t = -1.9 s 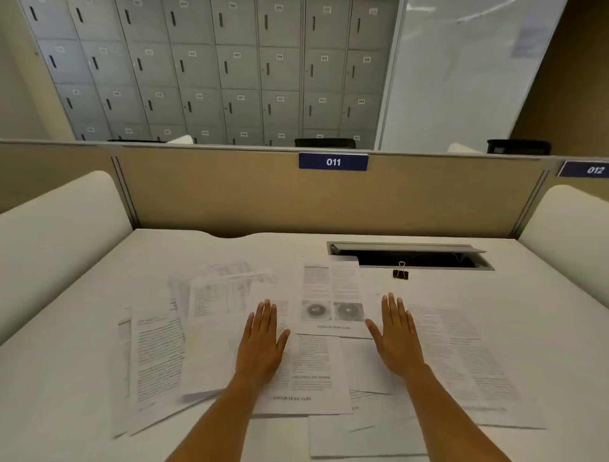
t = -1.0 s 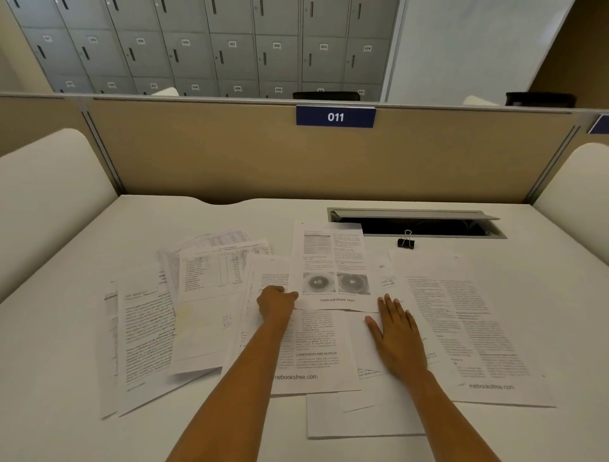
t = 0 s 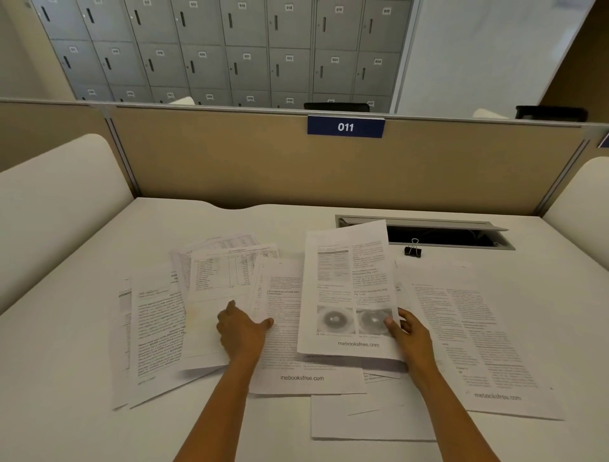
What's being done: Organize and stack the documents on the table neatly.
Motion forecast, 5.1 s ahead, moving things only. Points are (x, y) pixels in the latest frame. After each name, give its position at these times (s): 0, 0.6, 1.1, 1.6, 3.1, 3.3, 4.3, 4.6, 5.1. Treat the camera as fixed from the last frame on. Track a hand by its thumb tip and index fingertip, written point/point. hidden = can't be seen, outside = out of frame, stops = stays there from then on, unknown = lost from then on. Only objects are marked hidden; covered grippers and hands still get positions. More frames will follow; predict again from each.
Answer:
printed page with two eye photos: (349, 291) (350, 294) (336, 342) hidden hidden hidden hidden hidden hidden
printed pages with two circular diagrams: (287, 322) (269, 296) (287, 267) (322, 322) (326, 315) (332, 266) (350, 282) (352, 279) (345, 269)
left hand: (272, 319)/(230, 303) (225, 283)/(219, 280) (235, 260)/(231, 256) (285, 312)/(270, 300) (293, 314)/(283, 300) (295, 288)/(288, 269) (326, 285)/(321, 269) (320, 286)/(321, 276) (317, 277)/(314, 270)
right hand: (385, 317)/(392, 308) (386, 318)/(391, 308) (368, 321)/(366, 310) (373, 315)/(364, 306) (352, 327)/(364, 300) (365, 297)/(373, 277) (365, 301)/(368, 279) (369, 309)/(370, 292) (367, 308)/(373, 294)

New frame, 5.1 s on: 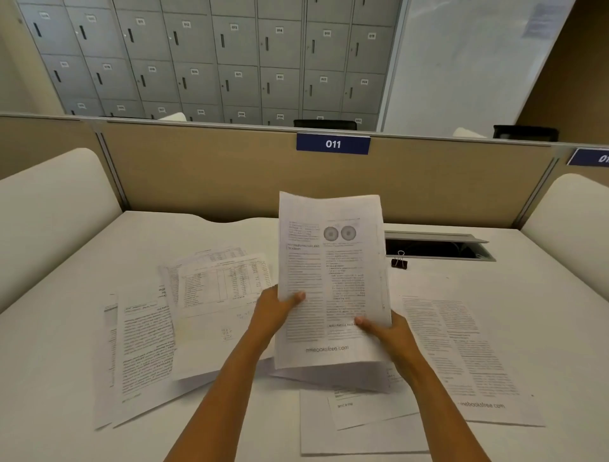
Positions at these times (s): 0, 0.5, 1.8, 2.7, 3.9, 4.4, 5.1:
printed pages with two circular diagrams: (332, 281) (340, 310) (336, 323) hidden hidden hidden hidden
stained sheets with printed tables: (222, 312) (232, 312) (286, 229) (331, 315) (342, 263) (340, 299) (311, 261)
left hand: (305, 290)/(302, 283) (226, 330)/(177, 320) (254, 177)/(264, 204) (286, 319)/(280, 312) (303, 289)/(286, 268) (307, 291)/(298, 275) (293, 278)/(287, 276)
right hand: (355, 319)/(360, 306) (361, 336)/(376, 319) (357, 341)/(369, 324) (372, 328)/(368, 325) (353, 311)/(369, 288) (364, 311)/(366, 290) (363, 298)/(372, 282)

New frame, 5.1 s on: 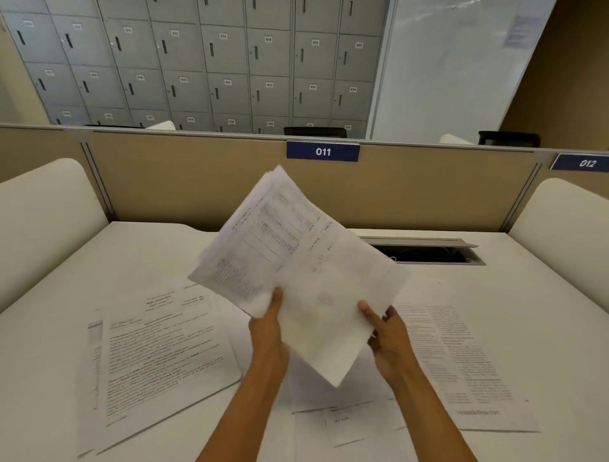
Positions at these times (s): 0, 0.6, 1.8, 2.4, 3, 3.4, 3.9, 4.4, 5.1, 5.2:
stained sheets with printed tables: (303, 271) (321, 342) (334, 302) (340, 290) (324, 283) (307, 292) (328, 282) (326, 298) (336, 281) (331, 281)
left hand: (284, 288)/(279, 287) (252, 340)/(238, 321) (269, 294)/(271, 285) (252, 286)/(245, 276) (294, 295)/(288, 286) (270, 294)/(269, 283) (299, 293)/(300, 281) (297, 310)/(300, 301) (302, 301)/(294, 291) (301, 301)/(290, 292)
right hand: (357, 307)/(364, 290) (366, 348)/(379, 334) (376, 312)/(386, 302) (385, 310)/(394, 298) (342, 320)/(356, 317) (363, 314)/(366, 297) (348, 302)/(354, 288) (346, 325)/(353, 305) (325, 313)/(334, 305) (320, 312)/(329, 301)

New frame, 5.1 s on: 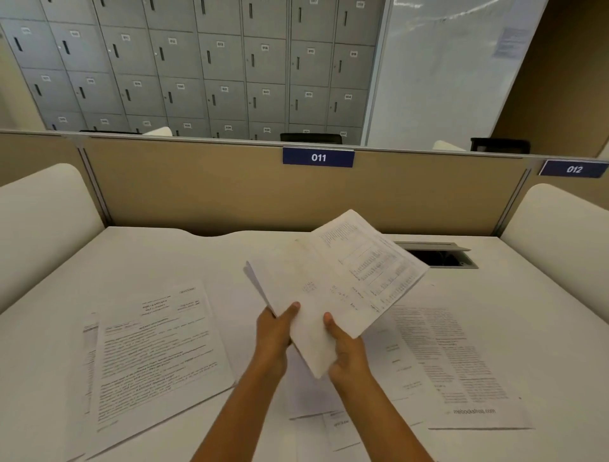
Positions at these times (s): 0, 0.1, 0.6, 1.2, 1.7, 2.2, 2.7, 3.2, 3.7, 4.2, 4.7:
stained sheets with printed tables: (331, 284) (326, 284) (317, 292) (322, 312) (321, 285) (336, 293) (347, 331) (346, 333) (345, 335) (344, 335) (343, 339)
Kannada exam paper sheets: (158, 360) (158, 360) (158, 360) (158, 360) (158, 360) (158, 360) (161, 354) (191, 337) (189, 337) (177, 338) (135, 289)
left hand: (297, 303)/(289, 294) (297, 303)/(286, 295) (261, 295)/(260, 284) (270, 317)/(268, 308) (287, 309)/(280, 311) (276, 316)/(263, 303) (193, 345)/(160, 343) (174, 341)/(116, 342) (161, 348)/(133, 351) (132, 362)/(111, 360) (82, 282)/(56, 264)
right hand: (320, 315)/(330, 308) (315, 314)/(325, 304) (388, 300)/(381, 290) (362, 329)/(366, 314) (368, 305)/(382, 297) (354, 309)/(370, 296) (369, 343)/(384, 323) (370, 346)/(389, 324) (368, 348)/(388, 325) stops

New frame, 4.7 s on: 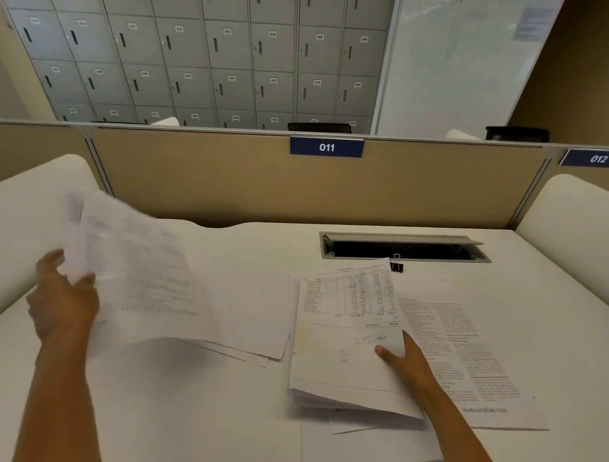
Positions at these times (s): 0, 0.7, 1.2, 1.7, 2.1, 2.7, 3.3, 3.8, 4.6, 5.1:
Kannada exam paper sheets: (141, 281) (343, 341) (340, 326) (337, 294) (344, 294) (344, 295) (337, 294) (312, 267) (323, 334) (327, 328)
left hand: (90, 272)/(64, 254) (297, 332)/(288, 316) (298, 315)/(271, 304) (301, 302)/(292, 284) (308, 294)/(304, 275) (314, 287)/(315, 274) (302, 275)/(305, 263) (272, 258)/(269, 251) (253, 327)/(246, 317) (261, 321)/(256, 313)
right hand: (373, 345)/(392, 319) (402, 322)/(382, 329) (371, 334)/(375, 322) (362, 315)/(371, 294) (367, 315)/(367, 290) (371, 310)/(370, 291) (374, 312)/(372, 295) (383, 305)/(389, 288) (375, 343)/(391, 328) (384, 337)/(390, 323)

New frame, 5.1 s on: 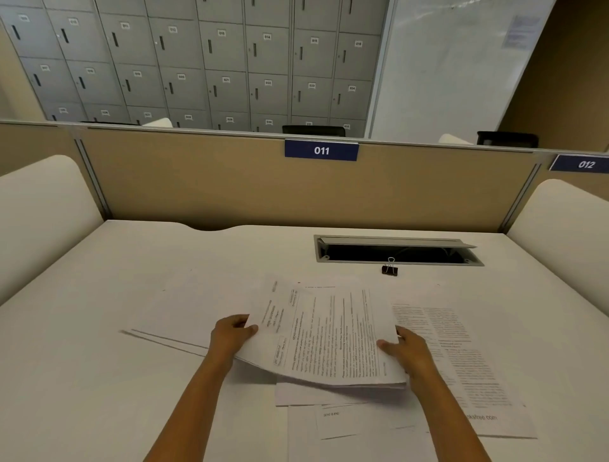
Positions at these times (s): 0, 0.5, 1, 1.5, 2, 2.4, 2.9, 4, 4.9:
Kannada exam paper sheets: (322, 333) (331, 305) (346, 289) (306, 293) (279, 336) (281, 345) (280, 346) (279, 346) hidden
two-column text pages: (449, 354) (449, 354) (449, 354) (449, 354) (444, 355) (443, 353) (441, 352) (492, 302) (286, 353)
left hand: (255, 326)/(250, 318) (266, 292)/(267, 286) (257, 283)/(260, 283) (284, 301)/(282, 291) (249, 337)/(251, 331) (248, 349)/(249, 347) (248, 349)/(250, 346) (248, 348)/(245, 332) (246, 325)/(246, 324)
right hand: (379, 342)/(385, 328) (372, 317)/(378, 304) (379, 315)/(386, 305) (336, 316)/(345, 310) (442, 368)/(496, 370) (454, 375)/(512, 383) (462, 376)/(489, 375) (543, 311)/(555, 310) (334, 355)/(340, 342)

